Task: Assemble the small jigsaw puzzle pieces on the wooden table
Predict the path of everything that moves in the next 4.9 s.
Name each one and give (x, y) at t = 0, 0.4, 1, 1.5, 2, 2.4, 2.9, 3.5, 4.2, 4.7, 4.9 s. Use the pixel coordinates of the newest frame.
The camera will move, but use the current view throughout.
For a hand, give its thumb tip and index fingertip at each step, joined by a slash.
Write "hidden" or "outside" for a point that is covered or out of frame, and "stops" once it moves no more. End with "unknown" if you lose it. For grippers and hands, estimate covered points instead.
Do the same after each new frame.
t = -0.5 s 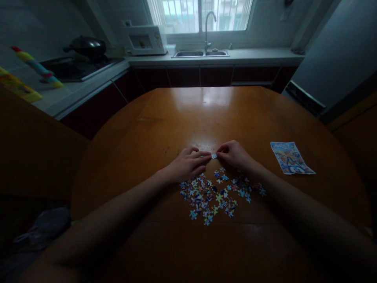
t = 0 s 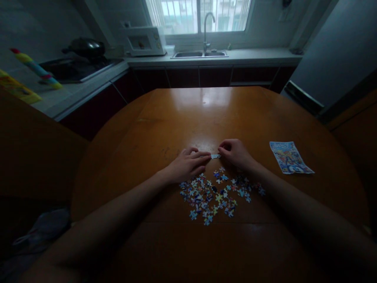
left hand: (205, 168)/(213, 158) (205, 168)/(213, 158) (204, 168)/(213, 157) (201, 158)/(205, 154) stops
right hand: (219, 150)/(218, 152) (223, 148)/(220, 149) (223, 148)/(220, 149) (224, 145)/(222, 146) (224, 146)/(222, 146) (227, 148)/(219, 151) stops

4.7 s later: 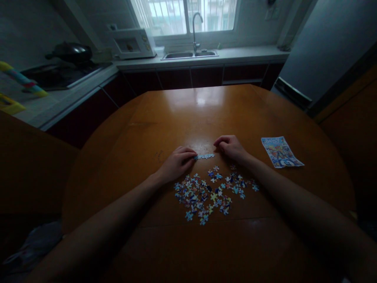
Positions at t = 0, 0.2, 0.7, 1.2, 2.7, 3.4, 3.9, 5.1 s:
left hand: (195, 159)/(199, 158) (195, 159)/(198, 157) (195, 159)/(199, 157) (192, 159)/(194, 160) (189, 189)/(185, 182) (190, 199)/(189, 203) (175, 208)/(181, 212) (193, 175)/(193, 176)

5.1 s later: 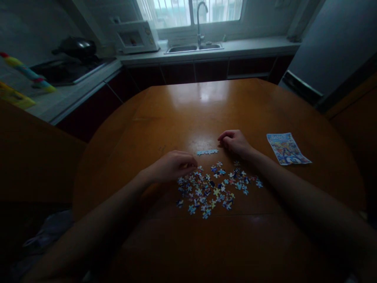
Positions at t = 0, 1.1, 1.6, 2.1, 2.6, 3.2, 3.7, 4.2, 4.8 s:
left hand: (195, 170)/(195, 170) (183, 150)/(187, 151) (184, 150)/(187, 151) (184, 151)/(188, 152) (184, 150)/(188, 152) (184, 151)/(188, 152) (185, 152)/(189, 153) (188, 154)/(190, 154) (188, 154)/(190, 154)

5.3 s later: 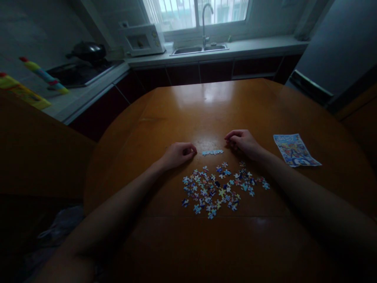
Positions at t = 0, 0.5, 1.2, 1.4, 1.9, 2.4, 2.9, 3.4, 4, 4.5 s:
right hand: (230, 141)/(226, 140) (230, 141)/(226, 140) (230, 141)/(226, 139) (230, 140)/(226, 140) (230, 140)/(226, 139) (228, 139)/(226, 139) (230, 138)/(226, 138) (247, 188)/(241, 185) (247, 185)/(248, 186) (224, 149)/(224, 149)

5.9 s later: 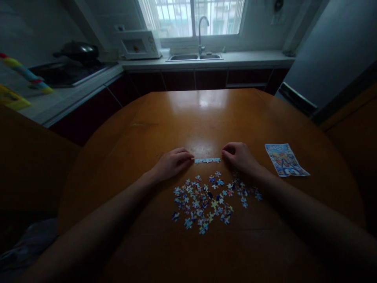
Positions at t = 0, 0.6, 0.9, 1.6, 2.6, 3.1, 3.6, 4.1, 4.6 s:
left hand: (191, 161)/(195, 159) (192, 166)/(195, 167) (192, 165)/(196, 166) (192, 165)/(197, 165) (191, 163)/(197, 163) (191, 163)/(197, 163) (192, 163)/(198, 161) stops
right hand: (223, 152)/(221, 154) (220, 161)/(218, 161) (221, 160)/(219, 159) (220, 159)/(219, 158) (220, 157)/(219, 157) stops

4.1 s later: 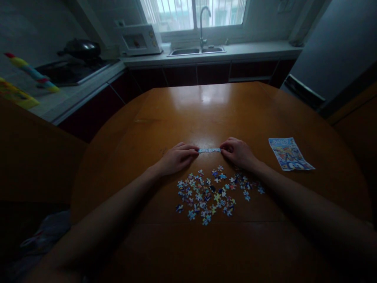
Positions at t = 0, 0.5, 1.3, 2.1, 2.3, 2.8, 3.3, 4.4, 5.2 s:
right hand: (222, 150)/(221, 151) (223, 151)/(221, 150) (223, 151)/(221, 150) (223, 151)/(221, 152) (223, 151)/(221, 152) (223, 151)/(221, 152) (222, 149)/(221, 152) (228, 139)/(227, 139) (227, 140)/(226, 140)

